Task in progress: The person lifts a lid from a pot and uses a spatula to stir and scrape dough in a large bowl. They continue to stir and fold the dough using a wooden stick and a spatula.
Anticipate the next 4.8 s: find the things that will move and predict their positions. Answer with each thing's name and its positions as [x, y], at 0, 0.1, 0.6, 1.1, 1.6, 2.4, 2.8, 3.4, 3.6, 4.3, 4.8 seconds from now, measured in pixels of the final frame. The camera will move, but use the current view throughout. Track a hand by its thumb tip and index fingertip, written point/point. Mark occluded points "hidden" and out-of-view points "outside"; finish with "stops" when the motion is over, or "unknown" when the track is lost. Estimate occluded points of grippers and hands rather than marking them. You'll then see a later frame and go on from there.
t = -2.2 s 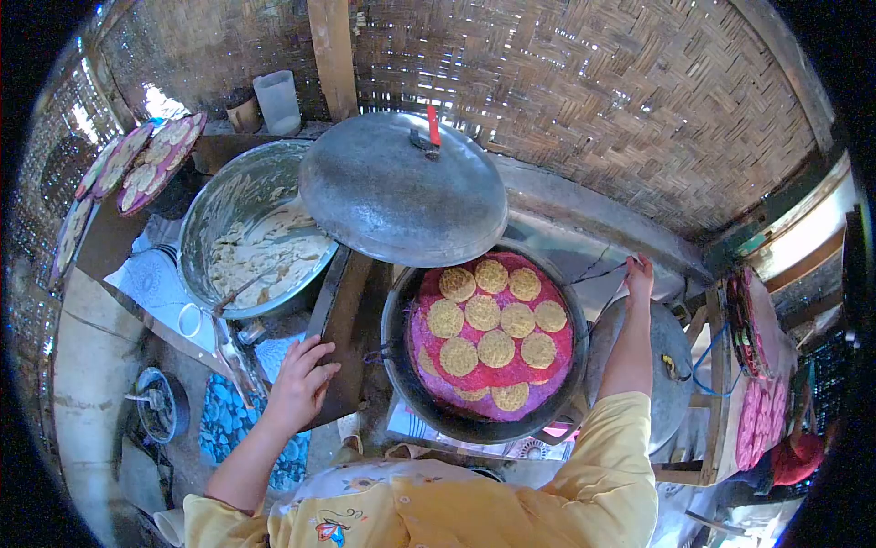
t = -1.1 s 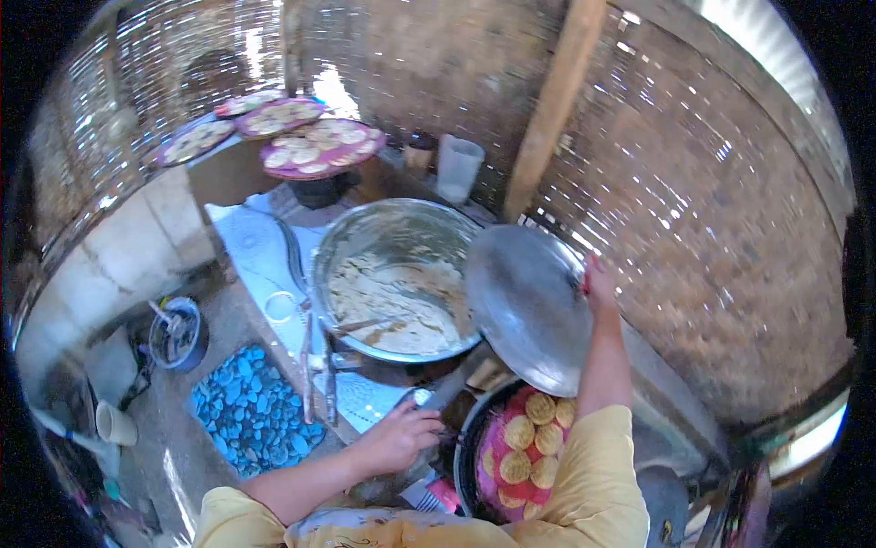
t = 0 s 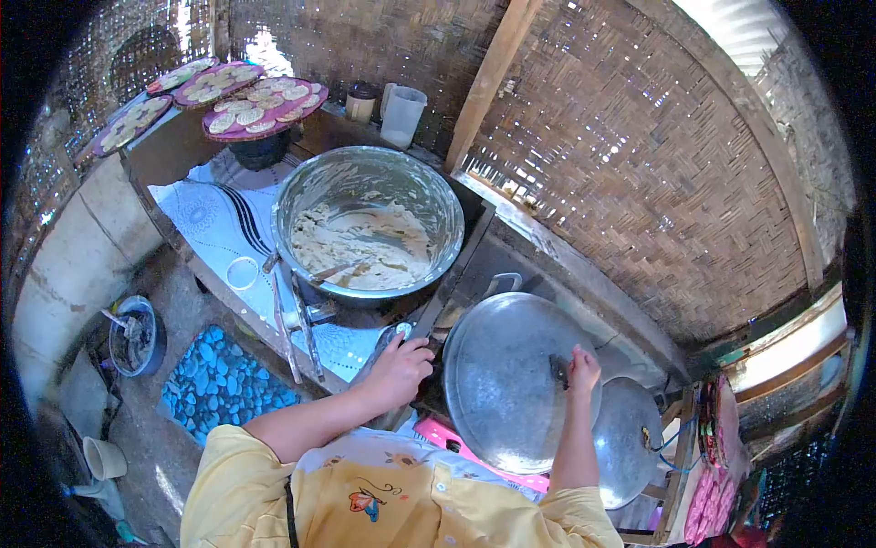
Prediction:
large metal bowl of dough: [368, 223] [368, 223] [368, 223] [368, 223] [368, 223] [368, 223] [368, 223] [368, 223] [368, 223] [365, 228] [322, 218]
dough-covered knife with wooden handle: [338, 270] [338, 270] [338, 270] [338, 270] [338, 270] [338, 270] [336, 261] [342, 193] [314, 191] [318, 220] [279, 208]
left hand: [414, 378]/[426, 374] [416, 378]/[426, 374] [415, 377]/[423, 372] [418, 378]/[423, 372] [347, 426]/[358, 420] [160, 392]/[161, 385] [156, 343]/[158, 340] [244, 216]/[252, 210] [297, 205]/[306, 217] [287, 221]/[282, 216] [249, 214]/[243, 214]
right hand: [577, 345]/[573, 355] [571, 346]/[567, 355] [564, 342]/[559, 351] [547, 328]/[560, 314] [399, 349]/[399, 336] [294, 282]/[304, 272] [328, 276]/[344, 279] [326, 221]/[344, 215] [285, 224]/[298, 218] [363, 292]/[386, 297] [385, 316]/[389, 319]

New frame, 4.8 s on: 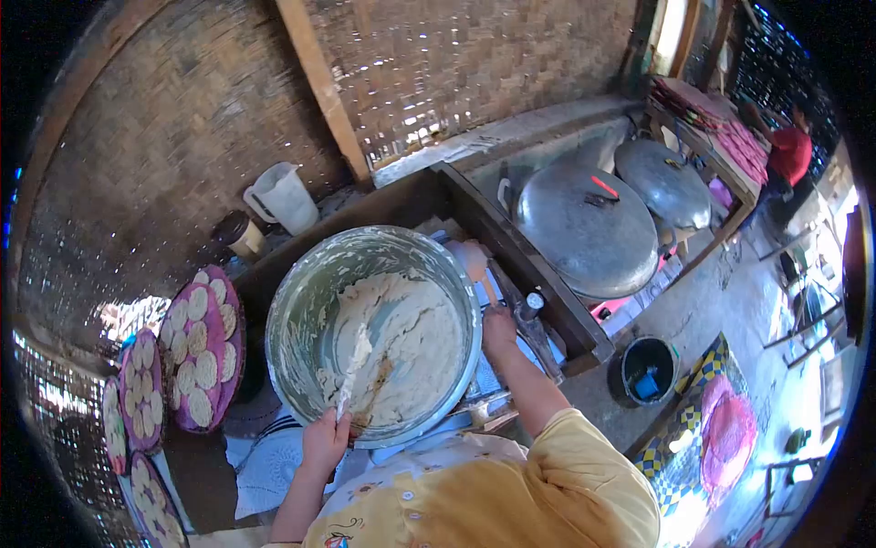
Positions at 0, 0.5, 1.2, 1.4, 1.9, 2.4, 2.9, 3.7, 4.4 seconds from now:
dough-covered knife with wooden handle: [350, 379] [332, 396] [326, 398] [331, 404] [360, 388] [375, 401] [399, 417] stops
spatula with wooden handle: [486, 279] [480, 291] [524, 340] [535, 341] [543, 376] [533, 398] [539, 418] [533, 438] [530, 442]
left hand: [348, 416]/[341, 423] [334, 425]/[336, 431] [332, 426]/[340, 427] [337, 428]/[344, 427] [381, 414]/[382, 414] [402, 420]/[400, 412] [523, 450]/[505, 440] [513, 463]/[509, 466] [509, 469]/[500, 460]
right hand: [489, 317]/[491, 314] [492, 318]/[497, 319] [549, 370]/[548, 360] [560, 381]/[552, 376] [532, 439]/[535, 422] [513, 455]/[515, 437] [487, 449]/[485, 439] [591, 409]/[585, 406] [588, 417]/[585, 412]

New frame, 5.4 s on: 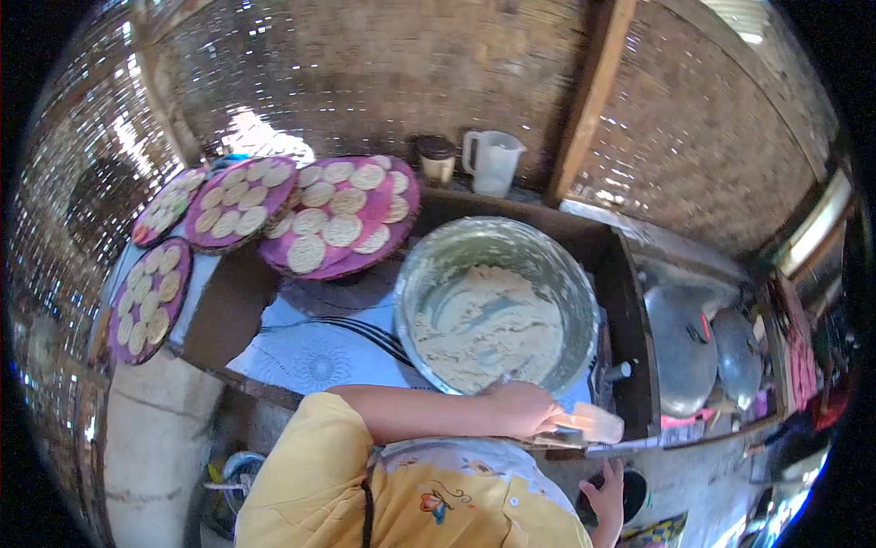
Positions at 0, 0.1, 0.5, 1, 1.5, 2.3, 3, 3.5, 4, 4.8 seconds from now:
dough-covered knife with wooden handle: [498, 379] [498, 379] [495, 380] [491, 380] [481, 340] [476, 327] [449, 302] [443, 293] stops
spatula with wooden handle: [571, 419] [586, 400] [599, 372] [570, 343] [523, 343] [548, 316] [596, 302] [574, 277] [549, 318] [521, 356]
left hand: [551, 432]/[557, 416] [561, 416]/[566, 397] [529, 391]/[525, 355] [505, 374]/[496, 386] [479, 330]/[499, 350] [475, 317]/[491, 336] [444, 330]/[428, 320] [422, 328]/[418, 308] stops
right hand: [582, 486]/[606, 460] [588, 456]/[598, 430] [606, 366]/[601, 358] [580, 361]/[576, 346] [528, 361]/[525, 337] [551, 337]/[551, 320] [588, 301]/[590, 305] [560, 289]/[561, 287] [533, 322]/[537, 320] [558, 330]/[561, 332]

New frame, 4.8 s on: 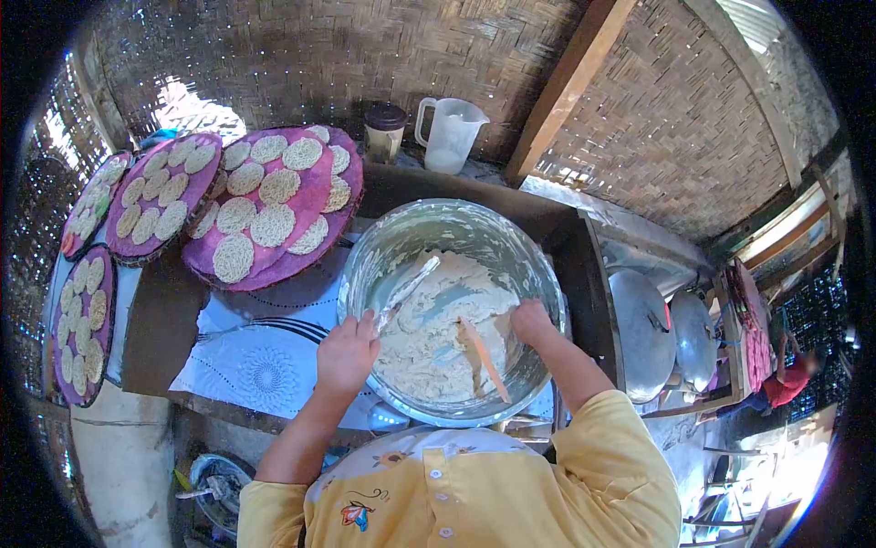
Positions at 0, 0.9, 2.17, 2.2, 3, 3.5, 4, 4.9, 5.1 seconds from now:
right hand: [520, 324]/[522, 325] [545, 271]/[549, 248] [499, 386]/[516, 375] [500, 388]/[516, 377] [573, 378]/[569, 372] [515, 326]/[520, 297] [522, 285]/[537, 248] [512, 268]/[518, 232] [516, 248]/[532, 217]

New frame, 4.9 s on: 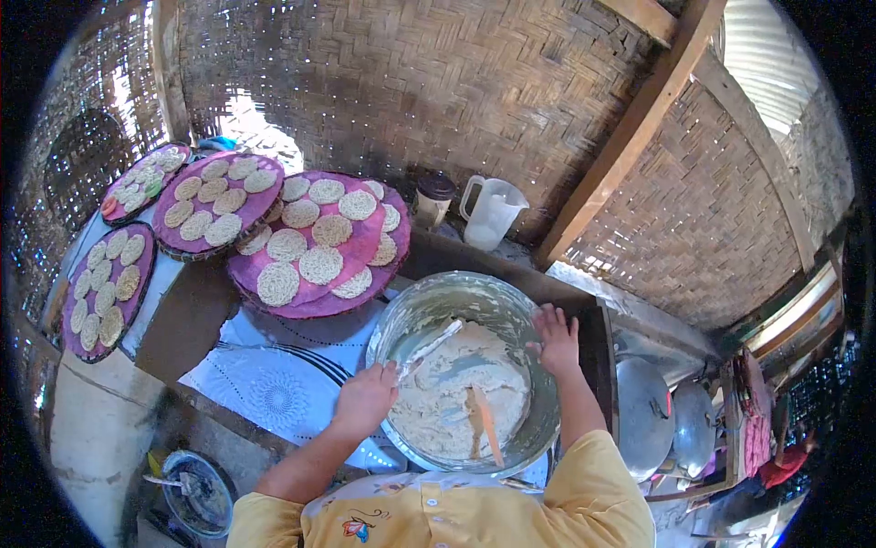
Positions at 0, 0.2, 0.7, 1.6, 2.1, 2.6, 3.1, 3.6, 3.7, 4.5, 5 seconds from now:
large metal bowl of dough: [463, 373] [461, 373] [467, 371] [474, 368] [477, 362] [464, 367] [470, 369] [466, 370] [472, 371] stops
dough-covered knife with wooden handle: [419, 356] [420, 356] [424, 355] [422, 354] [424, 352] [417, 355] [424, 353] [423, 353] [422, 351] [423, 350] [404, 327]
spatula with wooden handle: [487, 422] [487, 422] [487, 422] [487, 422] [487, 422] [487, 422] [487, 422] [487, 422] [487, 422] [487, 422] [518, 372]
left hand: [394, 392]/[390, 366] [394, 394]/[391, 366] [396, 393]/[396, 368] [397, 391]/[397, 366] [398, 393]/[397, 362] [398, 388]/[394, 364] [398, 388]/[396, 364] [401, 390]/[395, 364] [401, 388]/[395, 363] [396, 385]/[395, 361] [388, 354]/[382, 333]
right hand: [529, 345]/[539, 313] [535, 327]/[554, 301] [512, 307]/[529, 300] [461, 309]/[460, 286] [475, 280]/[486, 279] [542, 304]/[545, 302] [526, 309]/[535, 304] [512, 294]/[525, 274] [500, 297]/[512, 282] [567, 324]/[576, 313] [525, 388]/[528, 383]

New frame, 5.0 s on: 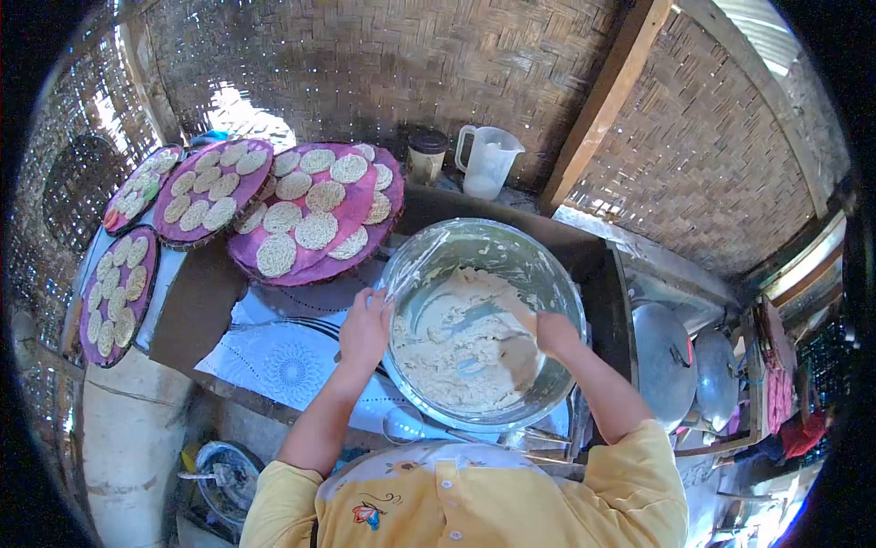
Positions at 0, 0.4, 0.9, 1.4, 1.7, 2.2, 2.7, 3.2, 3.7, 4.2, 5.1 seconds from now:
spatula with wooden handle: [528, 321] [535, 307] [445, 327] [542, 307] [468, 308] [545, 304] [438, 324] [502, 311] [453, 365] [495, 300] [492, 349]
right hand: [537, 337]/[540, 331] [522, 299]/[523, 303] [441, 327]/[439, 320] [537, 307]/[539, 306] [476, 315]/[478, 315] [536, 306]/[539, 308] [437, 332]/[438, 324] [493, 319]/[485, 314] [463, 375]/[455, 366] [485, 307]/[486, 304] [505, 356]/[481, 349]

